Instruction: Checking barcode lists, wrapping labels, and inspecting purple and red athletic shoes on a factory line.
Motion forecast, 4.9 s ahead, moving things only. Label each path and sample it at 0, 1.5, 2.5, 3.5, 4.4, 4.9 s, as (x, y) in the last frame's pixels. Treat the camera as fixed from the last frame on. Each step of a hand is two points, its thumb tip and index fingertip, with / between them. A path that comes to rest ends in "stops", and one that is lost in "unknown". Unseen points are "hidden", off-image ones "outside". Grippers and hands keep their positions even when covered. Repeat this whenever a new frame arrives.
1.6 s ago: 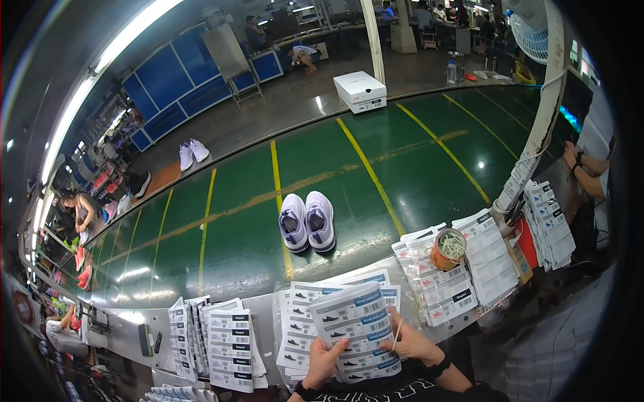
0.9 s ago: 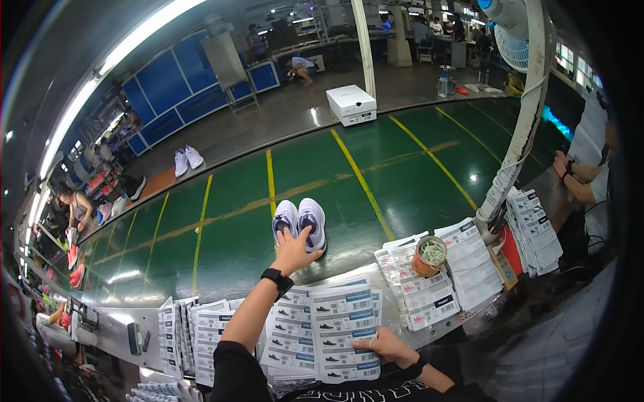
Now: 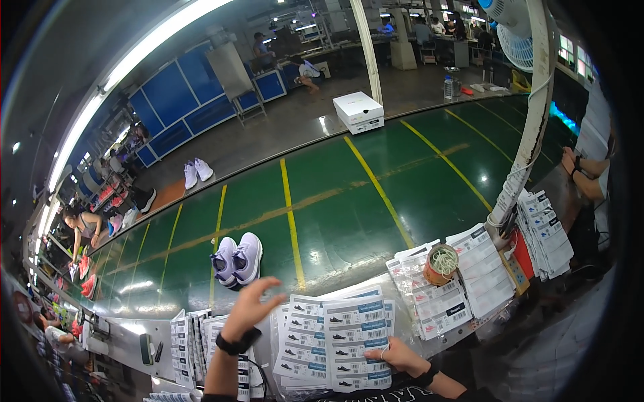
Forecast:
left hand: (284, 299)/(279, 284) (379, 365)/(378, 353) stops

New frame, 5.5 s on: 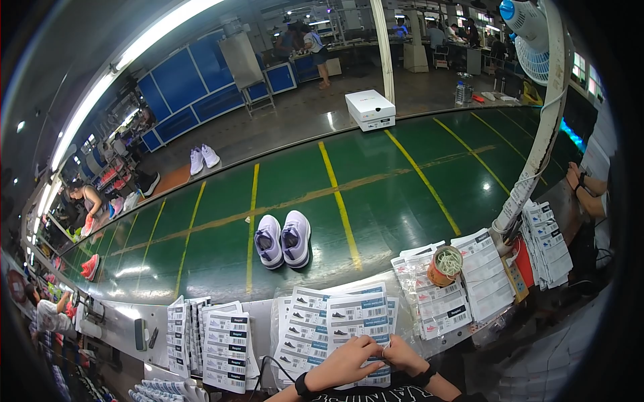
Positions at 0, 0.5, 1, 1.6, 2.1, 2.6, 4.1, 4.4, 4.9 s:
purple athletic shoe: (269, 241) (269, 241) (274, 237) (248, 236) (234, 262) stops
purple athletic shoe: (296, 239) (296, 239) (303, 236) (271, 242) (258, 264) stops
bundle of blue-striped barcode labels: (357, 328) (359, 335) (357, 336) (358, 339) (359, 342) (358, 341) (357, 364) (363, 346) (360, 317)

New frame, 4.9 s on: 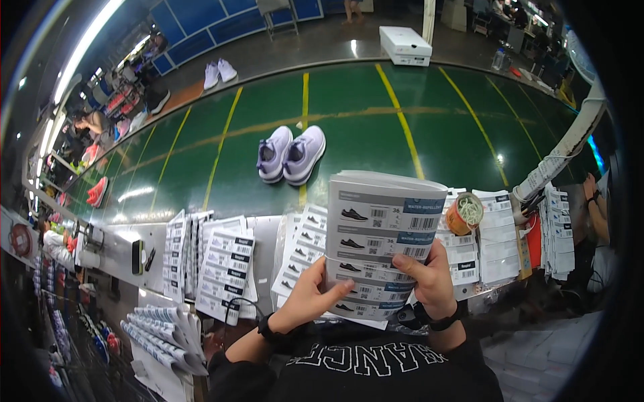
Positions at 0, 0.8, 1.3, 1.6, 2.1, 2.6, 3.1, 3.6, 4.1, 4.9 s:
purple athletic shoe: (274, 154) (274, 154) (274, 154) (274, 154) (283, 155) (293, 157) (303, 159) (306, 156) (313, 155) (263, 153)
purple athletic shoe: (304, 155) (304, 155) (304, 155) (304, 155) (315, 160) (325, 165) (336, 170) (341, 166) (348, 167) (288, 159)
bundle of blue-striped barcode labels: (380, 246) (130, 287) (164, 384) (147, 321) hidden hidden hidden hidden hidden hidden
left hand: (352, 283)/(348, 262) (132, 323)/(129, 310) (170, 395)/(173, 397) (152, 327)/(134, 315) (437, 168)/(454, 145) (416, 178)/(425, 161) (316, 191)/(306, 183) (322, 195)/(311, 181) (332, 196)/(320, 181) (282, 187)/(266, 175)
right hand: (396, 260)/(396, 236) (387, 267)/(380, 263) (371, 284)/(368, 277) (373, 293)/(374, 281) (357, 279)/(360, 269) (353, 279)/(356, 267) (356, 295)/(359, 285) (356, 301)/(368, 291) (359, 299)/(369, 293) (361, 298)/(372, 296)

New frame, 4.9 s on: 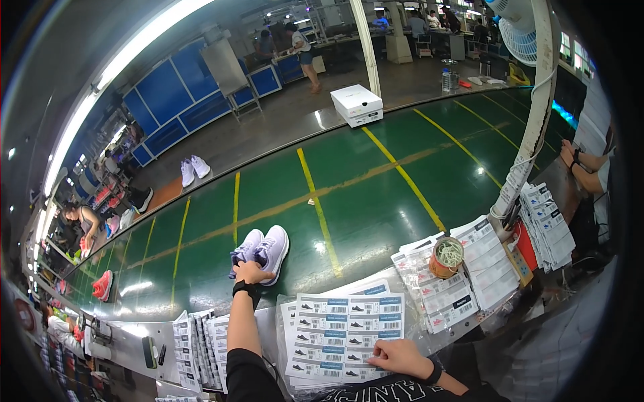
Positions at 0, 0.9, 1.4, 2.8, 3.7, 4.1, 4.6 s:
purple athletic shoe: (248, 251) (254, 249) (258, 247) (266, 246) (272, 245) (276, 244) (277, 238)
purple athletic shoe: (272, 252) (279, 250) (283, 249) (293, 246) (298, 242) stops
right hand: (368, 362)/(379, 356) (369, 360)/(379, 356) (370, 360)/(379, 356) (369, 359)/(380, 355) (370, 355)/(379, 352) (370, 355)/(380, 353) (364, 369)/(367, 337)

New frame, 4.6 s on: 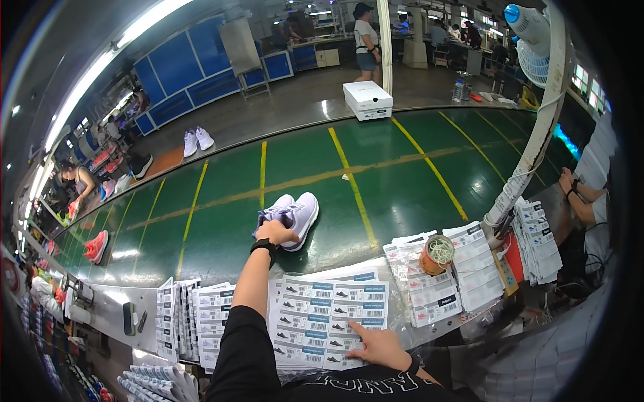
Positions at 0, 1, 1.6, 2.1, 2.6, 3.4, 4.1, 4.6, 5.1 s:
purple athletic shoe: (277, 214) (287, 214) (294, 212) (302, 211) (346, 323) (331, 340) (329, 343) (328, 329) (313, 346)
purple athletic shoe: (301, 219) (313, 219) (320, 216) (325, 216) (388, 323) (361, 324) (356, 324) (362, 318) (373, 322)
left hand: (296, 240)/(280, 234) (312, 242)/(295, 230) (317, 240)/(302, 231) (317, 228)/(303, 231) (339, 372)/(341, 347) (326, 353)/(333, 317) (318, 346)/(328, 317) (326, 348)/(315, 313) (314, 349)/(305, 319)
right hand: (346, 357)/(352, 324) (349, 355)/(354, 325) (349, 355)/(354, 326) (352, 350)/(358, 320) (353, 349)/(365, 312) (392, 343)/(371, 317) (390, 340)/(366, 314) (378, 348)/(387, 319) (394, 340)/(392, 321)

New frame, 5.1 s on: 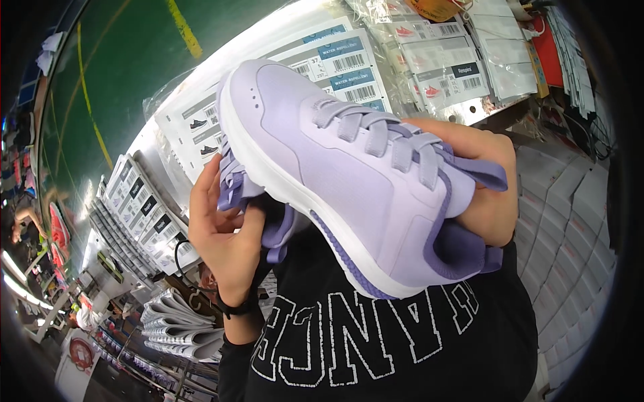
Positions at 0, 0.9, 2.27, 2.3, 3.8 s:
purple athletic shoe: (252, 196) (241, 184) (177, 41) stops
purple athletic shoe: (352, 181) (410, 128) outside stops
stack of black-striped barcode labels: (146, 216) (146, 216) (146, 216) (146, 216) (133, 238)
left hand: (253, 205)/(213, 156) (217, 203)/(198, 110) (160, 276)/(109, 235) (145, 267)/(105, 235) (147, 272)/(140, 249)
right hand: (415, 181)/(393, 119) (507, 127)/(459, 64) (177, 49)/(171, 40) (176, 64)/(169, 58) (169, 204)/(167, 185)

